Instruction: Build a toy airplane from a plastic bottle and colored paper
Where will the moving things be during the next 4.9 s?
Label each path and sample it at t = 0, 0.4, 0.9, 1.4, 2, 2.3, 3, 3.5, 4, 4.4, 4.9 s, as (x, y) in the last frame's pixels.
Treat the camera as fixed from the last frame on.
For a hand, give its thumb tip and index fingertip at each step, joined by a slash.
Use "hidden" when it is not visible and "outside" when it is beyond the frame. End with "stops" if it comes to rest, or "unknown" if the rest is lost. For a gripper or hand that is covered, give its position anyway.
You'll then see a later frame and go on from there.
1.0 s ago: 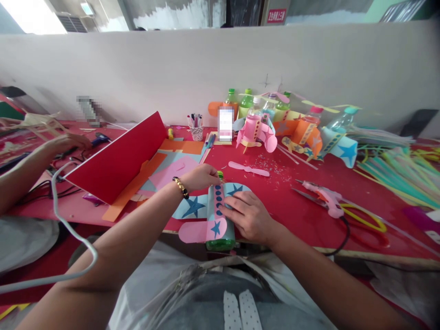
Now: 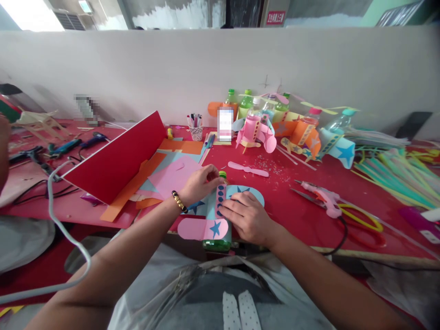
green bottle airplane with paper star wings: (218, 210) (217, 209) (216, 209) (217, 209) (216, 212) (216, 212) (215, 209) (216, 210) (226, 183) (232, 173) (237, 172)
left hand: (224, 180)/(218, 180) (224, 185)/(218, 182) (225, 186)/(219, 181) (225, 186)/(220, 182) (227, 191)/(218, 183) (221, 182)/(215, 181) (209, 180)/(205, 186) (220, 212)/(212, 194) (219, 197)/(219, 187) (223, 204)/(229, 195) (228, 204)/(229, 193)
right hand: (228, 216)/(218, 209) (229, 220)/(216, 214) (228, 227)/(215, 224) (231, 225)/(214, 216) (231, 232)/(216, 223) (231, 231)/(214, 224) (249, 239)/(238, 234) (225, 221)/(220, 207) (231, 202)/(229, 187) (239, 187)/(238, 177) (242, 190)/(241, 181)

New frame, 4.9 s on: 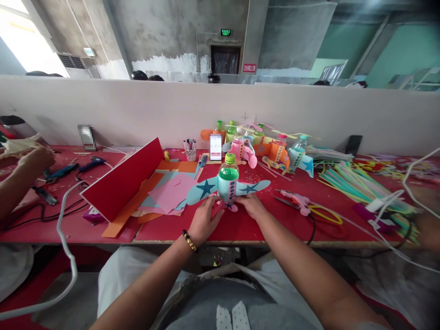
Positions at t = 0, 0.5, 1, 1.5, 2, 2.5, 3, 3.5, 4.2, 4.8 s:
left hand: (222, 210)/(223, 201) (220, 209)/(219, 201) (200, 197)/(187, 188) (202, 199)/(202, 194) (206, 203)/(207, 200) (201, 197)/(200, 194) stops
right hand: (233, 198)/(232, 191) (238, 196)/(238, 186) (279, 189)/(264, 186) (263, 191)/(265, 199) (258, 176)/(264, 160) (221, 164)/(227, 160) (230, 183)/(241, 179) (233, 212)/(236, 205) (229, 213)/(233, 194) (245, 198)/(241, 194)

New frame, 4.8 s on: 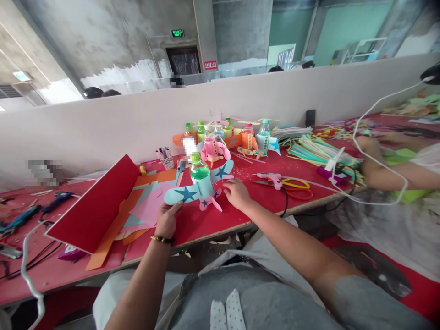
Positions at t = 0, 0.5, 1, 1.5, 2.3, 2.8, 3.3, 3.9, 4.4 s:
pink paper propeller: (228, 178) (228, 177) (229, 176) (243, 194) (246, 212) stops
pink hot glue gun: (273, 178) (273, 178) (273, 178) (273, 178) (273, 178) (274, 172) (271, 193) (263, 201) (259, 203)
left hand: (182, 201)/(180, 199) (181, 202)/(178, 199) (182, 208)/(176, 202) (175, 230)/(168, 225) (247, 233)/(249, 215) (249, 235)/(251, 216) stops
right hand: (225, 189)/(221, 187) (225, 186)/(224, 184) (226, 184)/(226, 181) (253, 202)/(249, 199) (284, 182)/(285, 182) (274, 179)/(278, 182) (270, 210)/(267, 209) (265, 215)/(262, 211) (261, 215)/(258, 209)

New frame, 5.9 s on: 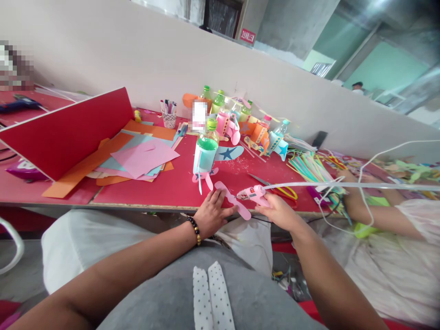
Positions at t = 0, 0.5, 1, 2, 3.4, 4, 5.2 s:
pink paper propeller: (232, 199) (232, 199) (233, 199) (232, 199) (231, 202) (235, 204) (213, 115)
pink hot glue gun: (255, 192) (248, 193) (253, 193) (259, 184) (258, 174) stops
left hand: (228, 222)/(239, 206) (228, 223)/(239, 206) (228, 222)/(239, 206) (227, 220)/(239, 207) (222, 215)/(234, 201) (225, 205)/(228, 202) (194, 111)/(181, 119)
right hand: (255, 207)/(250, 198) (250, 206)/(242, 193) (254, 207)/(247, 195) (261, 194)/(263, 194) (253, 184)/(255, 181) (249, 203)/(245, 207) (227, 114)/(235, 115)

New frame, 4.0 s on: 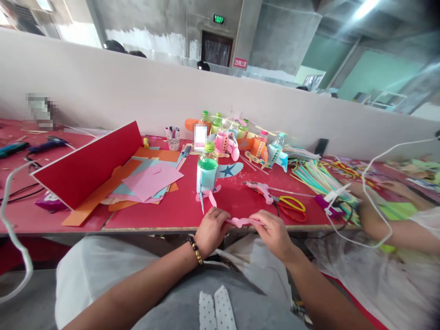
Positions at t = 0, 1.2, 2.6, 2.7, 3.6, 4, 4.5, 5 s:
pink paper propeller: (239, 222) (211, 140) (210, 144) (210, 144) (216, 144) (216, 142) (213, 143) (212, 143)
left hand: (230, 223)/(232, 220) (194, 139)/(183, 147) (166, 125)/(168, 144) (151, 128)/(157, 146) (214, 148)/(216, 148) (214, 134)/(214, 131) (216, 150)/(221, 124) (216, 152)/(220, 123)
right hand: (253, 221)/(249, 224) (223, 137)/(230, 137) (248, 122)/(244, 134) (262, 128)/(254, 137) (247, 200)/(242, 200) stops

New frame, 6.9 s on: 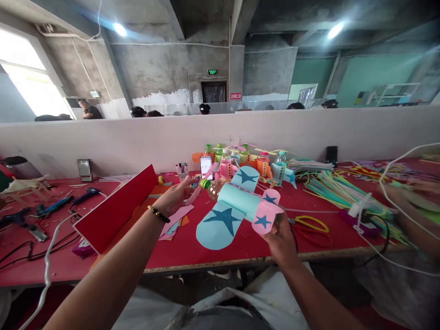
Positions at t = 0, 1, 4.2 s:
green bottle airplane with paper star wings: (237, 200) (226, 188) (233, 196)
left hand: (190, 177)/(199, 180) (212, 215)/(215, 213) unknown
right hand: (260, 226)/(269, 203) (240, 204)/(248, 194) (246, 213)/(262, 191)

